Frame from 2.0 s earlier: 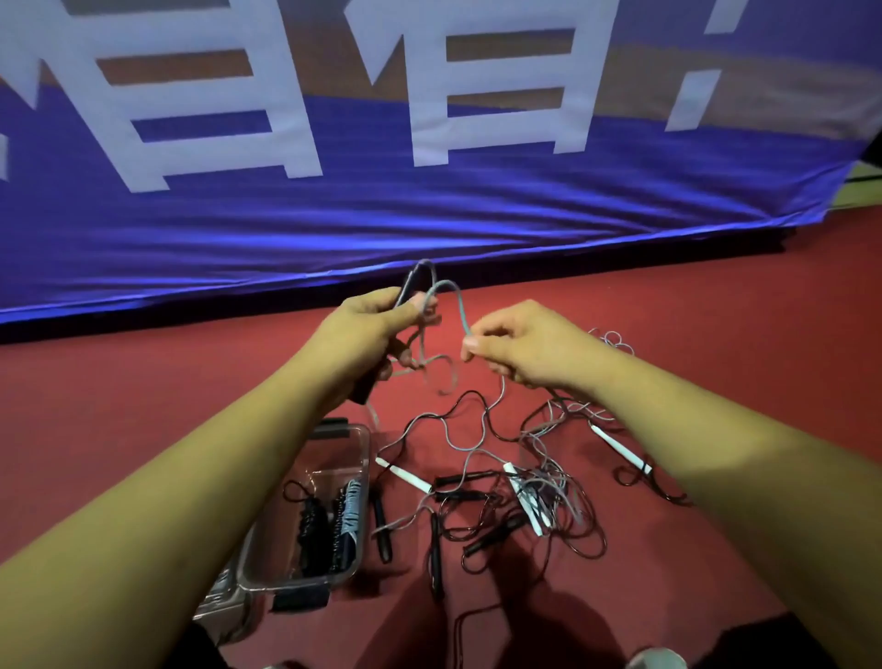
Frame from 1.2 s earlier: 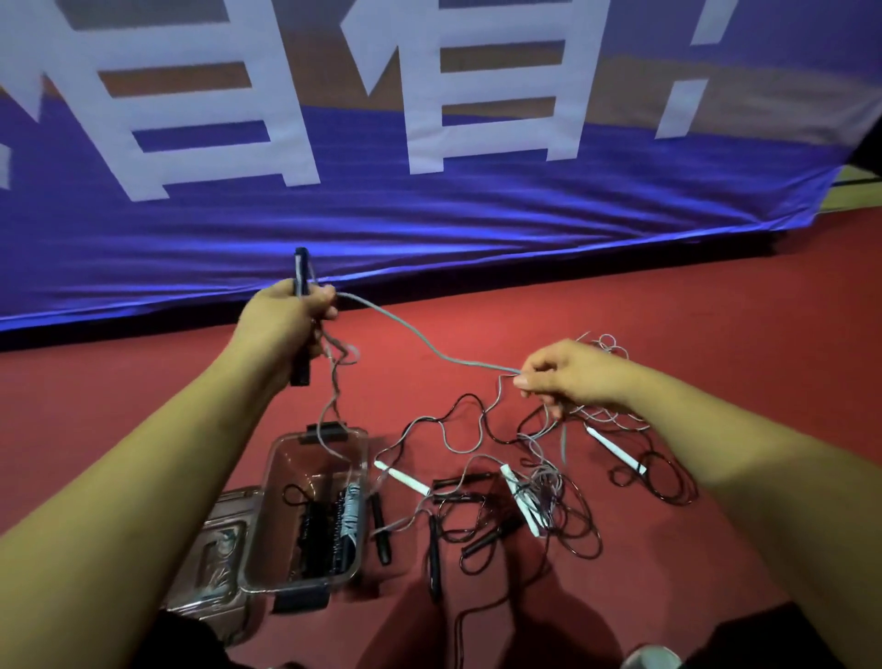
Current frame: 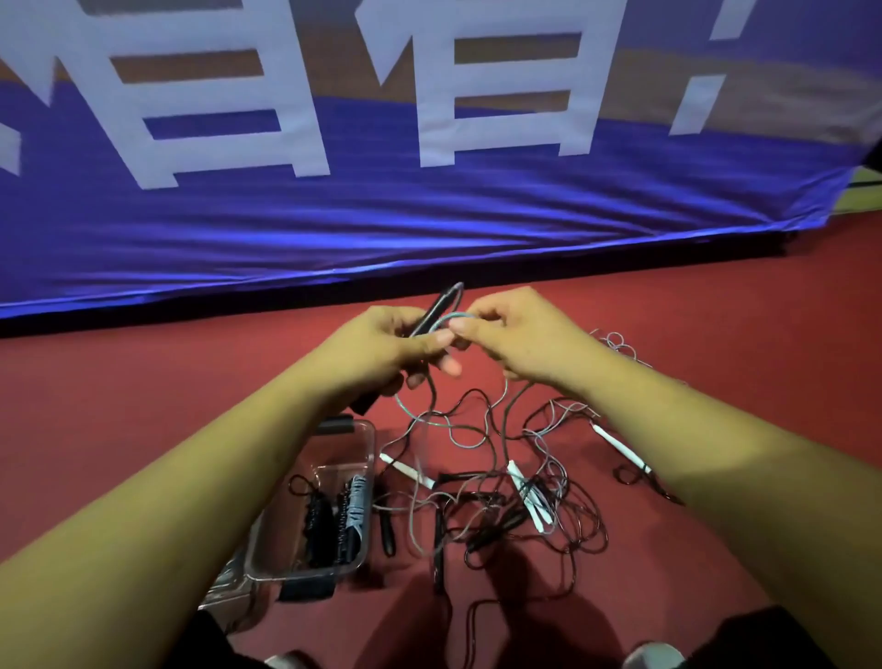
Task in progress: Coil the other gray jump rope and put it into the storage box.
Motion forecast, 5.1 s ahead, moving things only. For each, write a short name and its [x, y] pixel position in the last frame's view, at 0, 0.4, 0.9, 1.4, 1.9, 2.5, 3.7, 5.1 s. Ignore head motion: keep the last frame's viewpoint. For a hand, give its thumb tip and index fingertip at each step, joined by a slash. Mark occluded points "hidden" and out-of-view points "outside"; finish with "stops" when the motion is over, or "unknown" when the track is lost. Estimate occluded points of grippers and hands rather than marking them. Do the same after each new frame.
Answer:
gray jump rope with black handles: [430, 331] [359, 314] [396, 309] [409, 347] [364, 350] [371, 307] [438, 381] [440, 373]
left hand: [451, 335]/[457, 344] [346, 286]/[349, 289] [390, 263]/[385, 279] [424, 289]/[436, 307] [350, 294]/[353, 299] [350, 267]/[351, 280] [462, 392]/[453, 371] [446, 408]/[482, 370]
right hand: [452, 318]/[461, 344] [501, 354]/[513, 373] [474, 344]/[502, 360] [440, 316]/[452, 348] [478, 356]/[491, 379] [499, 408]/[511, 427] [548, 302]/[539, 366] [481, 314]/[474, 326]

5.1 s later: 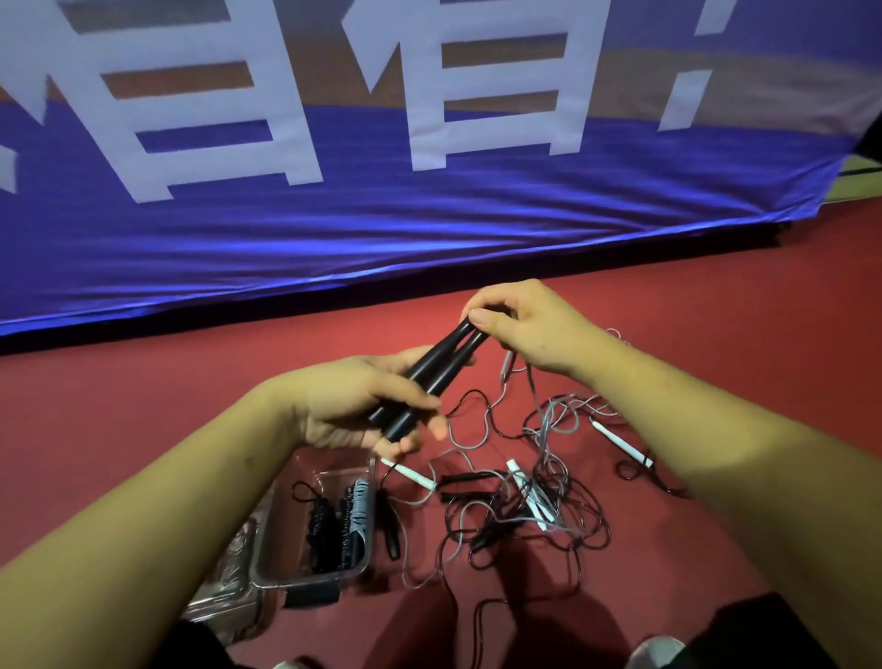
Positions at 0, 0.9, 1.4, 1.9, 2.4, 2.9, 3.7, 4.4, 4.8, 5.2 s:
gray jump rope with black handles: [434, 375] [391, 292] [375, 310] [333, 275] [226, 296] [378, 371] [398, 309] [386, 391] [436, 418] [403, 337]
left hand: [440, 410]/[476, 371] [398, 285]/[408, 292] [372, 283]/[403, 277] [348, 247]/[351, 258] [241, 273]/[238, 287] [385, 386]/[391, 387] [407, 356]/[410, 345] [361, 411]/[368, 404] [435, 448]/[430, 429] [426, 363]/[415, 388]
right hand: [473, 315]/[467, 328] [452, 332]/[443, 361] [401, 364]/[403, 406] [387, 375]/[396, 411] [433, 367]/[429, 391] [475, 306]/[476, 332] [441, 346]/[437, 362] [408, 398]/[423, 412] [438, 367]/[446, 374] [430, 359]/[426, 389]

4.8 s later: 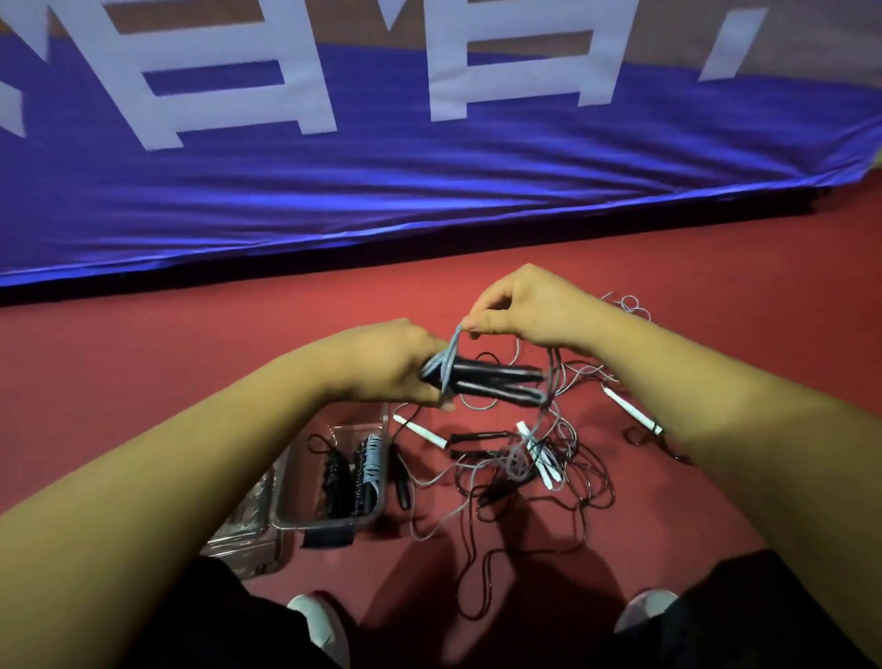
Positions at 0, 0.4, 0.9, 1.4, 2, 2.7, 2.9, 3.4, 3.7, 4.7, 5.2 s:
gray jump rope with black handles: [455, 375] [424, 292] [413, 290] [434, 353] [463, 329] [412, 292] [424, 320] [450, 357] [456, 348] [404, 284] [457, 362]
left hand: [453, 404]/[448, 387] [447, 320]/[436, 343] [416, 318]/[401, 295] [418, 374]/[418, 362] [483, 364]/[473, 324] [425, 313]/[411, 291] [429, 343]/[422, 310] [473, 384]/[426, 368] [477, 384]/[456, 369] [412, 307]/[404, 279] [487, 388]/[434, 372]
right hand: [458, 325]/[466, 332] [450, 316]/[445, 347] [433, 338]/[433, 358] [441, 316]/[446, 326] [486, 321]/[477, 324] [445, 338]/[455, 350] [436, 346]/[466, 360] [442, 343]/[456, 333] [466, 326]/[465, 331] [436, 331]/[453, 345] [453, 325]/[457, 323]

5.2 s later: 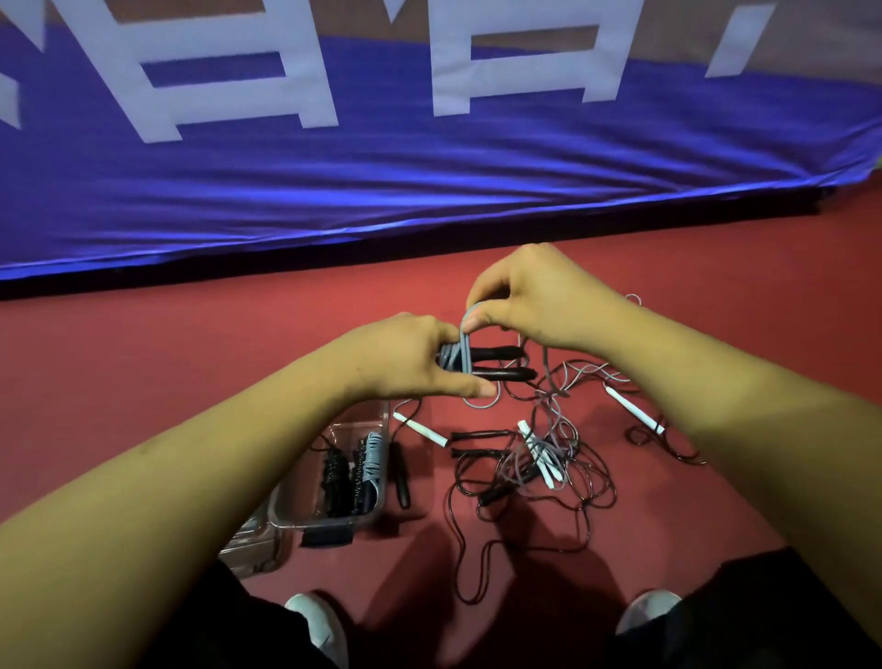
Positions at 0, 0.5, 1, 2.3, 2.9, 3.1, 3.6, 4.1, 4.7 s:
gray jump rope with black handles: [462, 360] [469, 315] [394, 261] [415, 248] [448, 358] [462, 350] [453, 295] [422, 297] [452, 332]
left hand: [492, 387]/[437, 369] [492, 342]/[484, 303] [413, 288]/[398, 256] [434, 258]/[429, 257] [461, 376]/[465, 348] [500, 363]/[463, 368] [484, 309]/[493, 267] [440, 317]/[428, 283] [487, 351]/[465, 349]
right hand: [457, 322]/[461, 320] [490, 326]/[482, 325] [437, 314]/[456, 337] [449, 317]/[447, 351] [455, 322]/[456, 317] [468, 310]/[476, 295] [506, 301]/[505, 316] [459, 328]/[476, 339] [469, 308]/[473, 304]

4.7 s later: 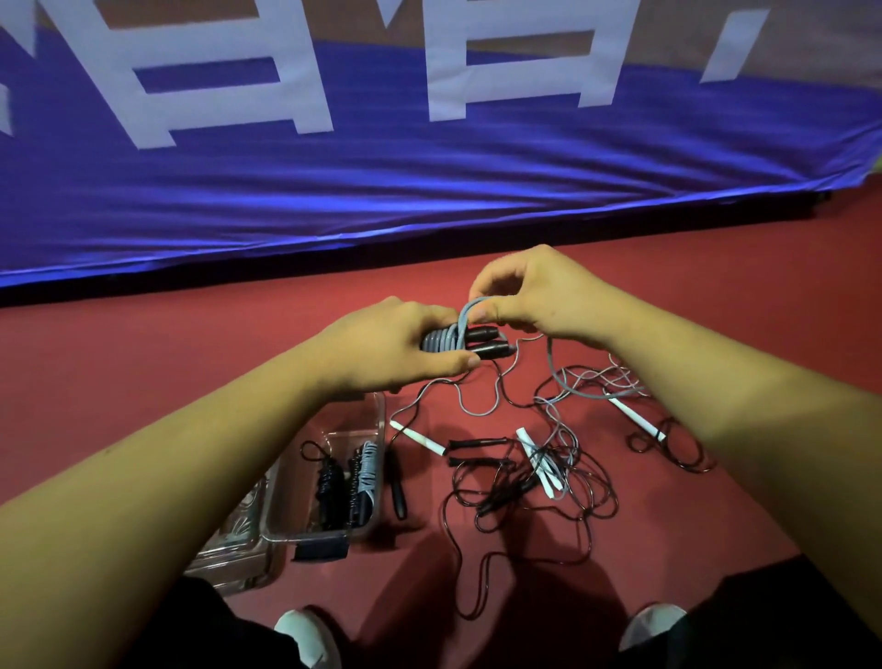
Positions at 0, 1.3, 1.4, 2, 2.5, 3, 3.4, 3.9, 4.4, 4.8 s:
gray jump rope with black handles: [446, 339] [456, 336] [451, 330] [408, 284] [449, 348] [434, 316] [412, 308] [418, 351] [436, 346] [440, 301]
left hand: [482, 359]/[461, 357] [500, 354]/[479, 348] [496, 342]/[475, 343] [439, 298]/[429, 272] [481, 373]/[476, 334] [477, 275]/[460, 296] [448, 281]/[442, 262] [445, 374]/[423, 347] [437, 365]/[450, 329] [476, 313]/[457, 283]
right hand: [464, 315]/[469, 310] [465, 285]/[474, 299] [466, 283]/[478, 305] [443, 332]/[452, 352] [455, 310]/[461, 318] [464, 271]/[473, 296] [476, 287]/[477, 306] [455, 342]/[467, 340] [455, 298]/[472, 326] [460, 258]/[464, 277]

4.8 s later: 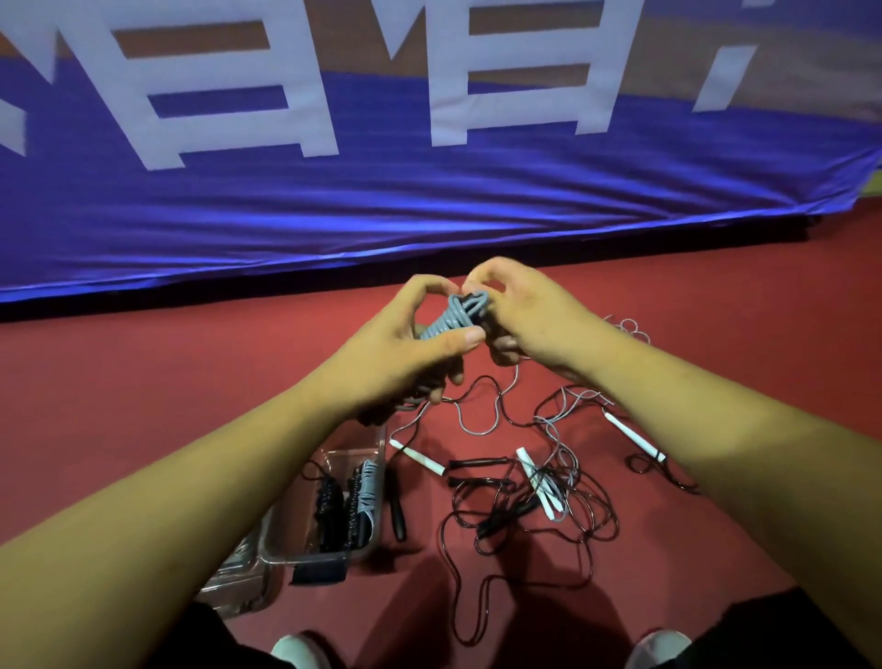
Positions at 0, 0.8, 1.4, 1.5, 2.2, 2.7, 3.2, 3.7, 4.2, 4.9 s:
gray jump rope with black handles: [444, 326] [423, 352] [427, 351] [429, 356] [440, 382] [433, 386] [412, 385] [410, 397] [383, 403] [334, 447]
left hand: [480, 339]/[461, 308] [445, 281]/[475, 294] [447, 278]/[473, 285] [449, 283]/[475, 289] [455, 302]/[479, 328] [467, 307]/[474, 326] [446, 324]/[459, 345] [446, 336]/[455, 351] [419, 346]/[422, 366] [343, 453]/[350, 454]
right hand: [463, 284]/[467, 302] [473, 266]/[454, 262] [474, 255]/[463, 256] [471, 262]/[464, 265] [479, 316]/[486, 315] [477, 309]/[465, 307] [458, 317]/[450, 318] [479, 303]/[477, 311] [472, 320]/[466, 324] [437, 456]/[435, 460]

